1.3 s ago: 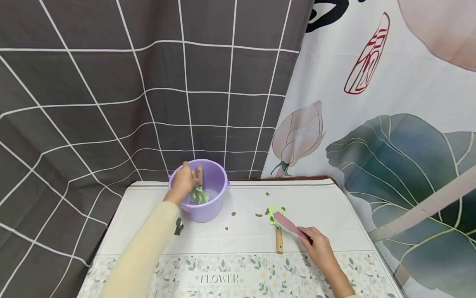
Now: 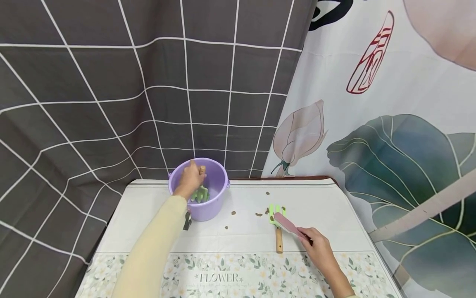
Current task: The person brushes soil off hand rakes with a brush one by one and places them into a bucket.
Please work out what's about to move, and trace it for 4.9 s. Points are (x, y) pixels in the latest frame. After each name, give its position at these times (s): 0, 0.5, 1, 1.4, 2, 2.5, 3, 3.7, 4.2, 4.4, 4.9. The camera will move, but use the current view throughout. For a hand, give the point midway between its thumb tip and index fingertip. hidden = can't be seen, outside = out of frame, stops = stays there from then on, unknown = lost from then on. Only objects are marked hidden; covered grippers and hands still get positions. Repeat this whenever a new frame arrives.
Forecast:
pink brush: (291, 226) (291, 226) (297, 221) (299, 219) (302, 220) (303, 220) (304, 221) (304, 222) (306, 223) (306, 224) (302, 227)
left hand: (201, 168) (202, 169) (205, 171) (211, 176) (222, 195) (240, 212) (253, 223) (271, 232) (279, 236) (280, 236) (282, 241)
right hand: (302, 234) (303, 233) (308, 228) (310, 226) (314, 227) (314, 228) (316, 230) (316, 230) (318, 231) (318, 233) (315, 235)

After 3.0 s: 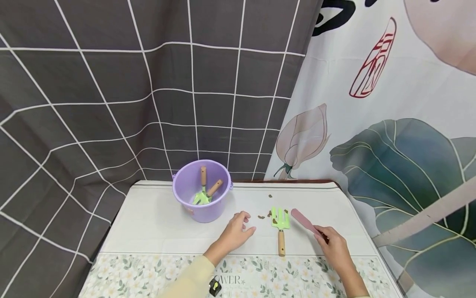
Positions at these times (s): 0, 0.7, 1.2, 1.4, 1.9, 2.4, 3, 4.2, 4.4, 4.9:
green hand rake with wooden handle: (281, 231) (281, 231) (281, 231) (281, 231) (281, 230) (278, 228) (276, 227) (263, 224) (261, 222) (259, 221)
pink brush: (307, 223) (306, 225) (309, 226) (308, 227) (305, 230) (305, 232) (304, 231) (297, 223) (292, 221) (278, 215)
left hand: (256, 225) (274, 235) (282, 238) (283, 239) (284, 244) (279, 238) (280, 240) (268, 232) (266, 230) (264, 229)
right hand: (318, 232) (319, 233) (321, 234) (321, 236) (317, 238) (317, 240) (317, 239) (309, 229) (304, 227) (289, 220)

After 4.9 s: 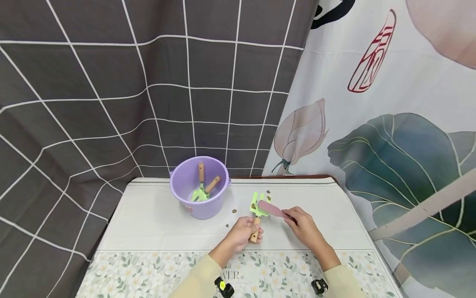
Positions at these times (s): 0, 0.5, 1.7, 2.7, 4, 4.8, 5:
pink brush: (276, 211) (274, 205) (279, 198) (270, 204) (270, 204) (270, 203) (270, 208)
right hand: (287, 216) (285, 210) (288, 204) (281, 208) (282, 208) (282, 207) (281, 211)

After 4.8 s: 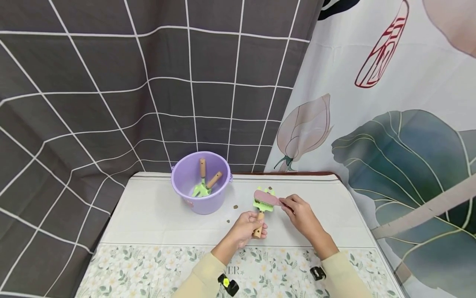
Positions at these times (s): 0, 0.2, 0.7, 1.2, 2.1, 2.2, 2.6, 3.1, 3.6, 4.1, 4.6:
pink brush: (272, 200) (271, 205) (272, 201) (275, 198) (274, 202) (275, 201) (277, 196) (282, 194) (278, 200) (279, 197) (272, 205)
right hand: (284, 204) (283, 208) (283, 204) (286, 202) (285, 205) (285, 204) (288, 200) (292, 198) (288, 205) (290, 202) (283, 209)

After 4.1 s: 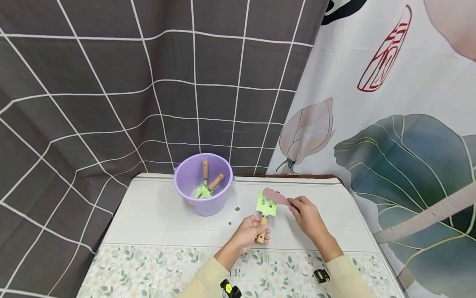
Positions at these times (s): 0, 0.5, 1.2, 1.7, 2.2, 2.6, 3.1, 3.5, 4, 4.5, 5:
pink brush: (281, 199) (274, 207) (283, 195) (291, 191) (295, 194) (290, 199) (277, 212) (278, 207) (281, 199) (277, 209) (280, 204)
right hand: (292, 205) (285, 211) (293, 200) (304, 198) (307, 201) (302, 206) (289, 217) (290, 213) (293, 205) (290, 214) (292, 210)

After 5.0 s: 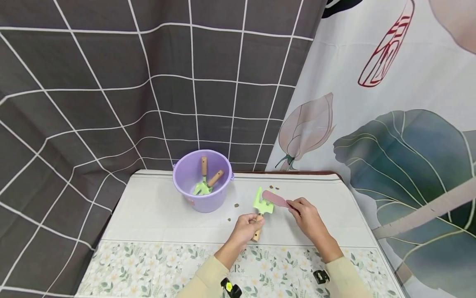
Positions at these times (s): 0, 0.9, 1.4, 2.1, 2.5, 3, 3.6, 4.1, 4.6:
pink brush: (280, 201) (284, 195) (274, 204) (281, 193) (275, 205) (278, 200) (284, 191) (280, 200) (281, 201)
right hand: (291, 207) (295, 201) (285, 209) (293, 199) (288, 210) (290, 205) (296, 196) (291, 206) (292, 206)

